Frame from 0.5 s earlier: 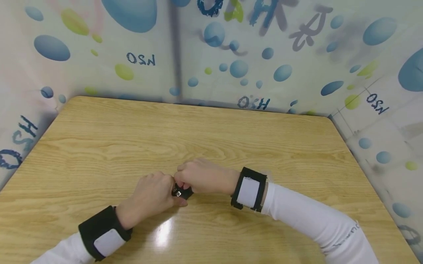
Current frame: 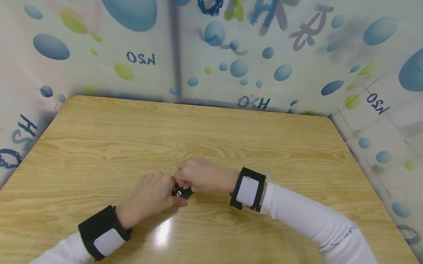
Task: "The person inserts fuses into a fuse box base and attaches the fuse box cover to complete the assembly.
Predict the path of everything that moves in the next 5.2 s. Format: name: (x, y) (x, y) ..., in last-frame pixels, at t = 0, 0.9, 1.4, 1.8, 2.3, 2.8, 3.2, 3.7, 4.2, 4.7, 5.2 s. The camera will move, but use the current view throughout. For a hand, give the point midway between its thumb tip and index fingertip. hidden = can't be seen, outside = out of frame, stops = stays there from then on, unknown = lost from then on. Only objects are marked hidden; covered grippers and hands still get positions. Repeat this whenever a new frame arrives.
right hand: (186, 185) (186, 185) (182, 188) (181, 189) (185, 187) (181, 189) (185, 175) (198, 155) (211, 144) (225, 139) (223, 156)

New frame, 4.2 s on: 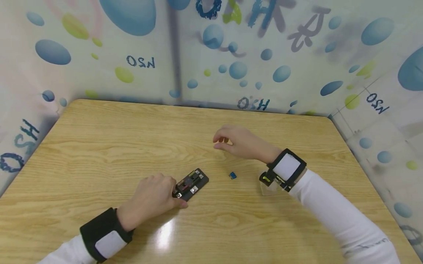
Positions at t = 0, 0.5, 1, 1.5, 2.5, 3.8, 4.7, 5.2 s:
small blue blade fuse: (233, 175) (233, 175) (233, 175) (233, 175) (230, 169) (224, 142) (201, 155) (195, 169)
right hand: (211, 146) (224, 140) (223, 157) (225, 170) (225, 170) (218, 142) (197, 155) (192, 170)

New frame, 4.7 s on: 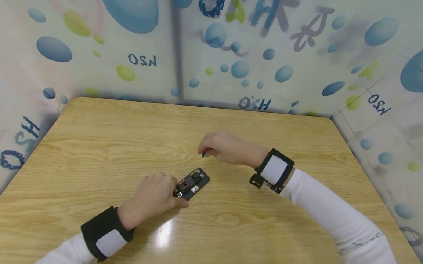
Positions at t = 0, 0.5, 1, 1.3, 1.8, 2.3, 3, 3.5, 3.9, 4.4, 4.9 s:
small blue blade fuse: (204, 155) (197, 169) (195, 177) (195, 178) hidden hidden hidden hidden hidden hidden hidden
right hand: (198, 155) (194, 169) (193, 177) (194, 178) (194, 177) (198, 178) (197, 178) (194, 180) (196, 178) (191, 179) (198, 178)

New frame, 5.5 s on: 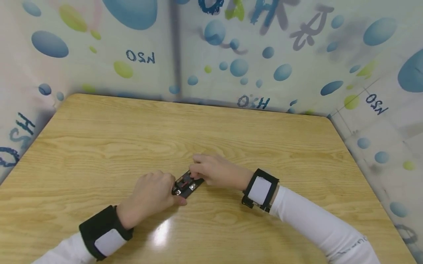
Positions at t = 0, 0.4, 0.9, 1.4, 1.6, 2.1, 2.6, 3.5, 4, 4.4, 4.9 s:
clear plastic fuse box cover: hidden hidden hidden (266, 181) (266, 181) (266, 181) (266, 181) (264, 177) (261, 171) (261, 165) (260, 163)
right hand: (193, 176) (191, 176) (196, 161) (208, 152) (215, 151) (233, 151) (246, 163) (254, 182) (253, 171) (253, 166) (256, 160)

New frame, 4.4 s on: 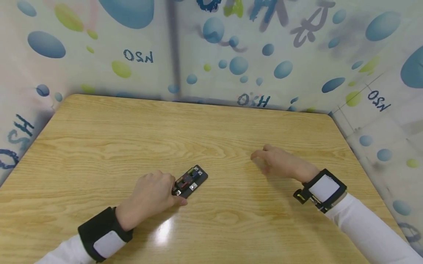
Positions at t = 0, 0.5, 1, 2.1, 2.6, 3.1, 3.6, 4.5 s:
clear plastic fuse box cover: (261, 165) (260, 162) (261, 157) (246, 130) (230, 126) (217, 129) (195, 149) (187, 175)
right hand: (254, 165) (256, 159) (258, 157) (239, 130) (224, 127) (209, 131) (190, 152) (183, 177)

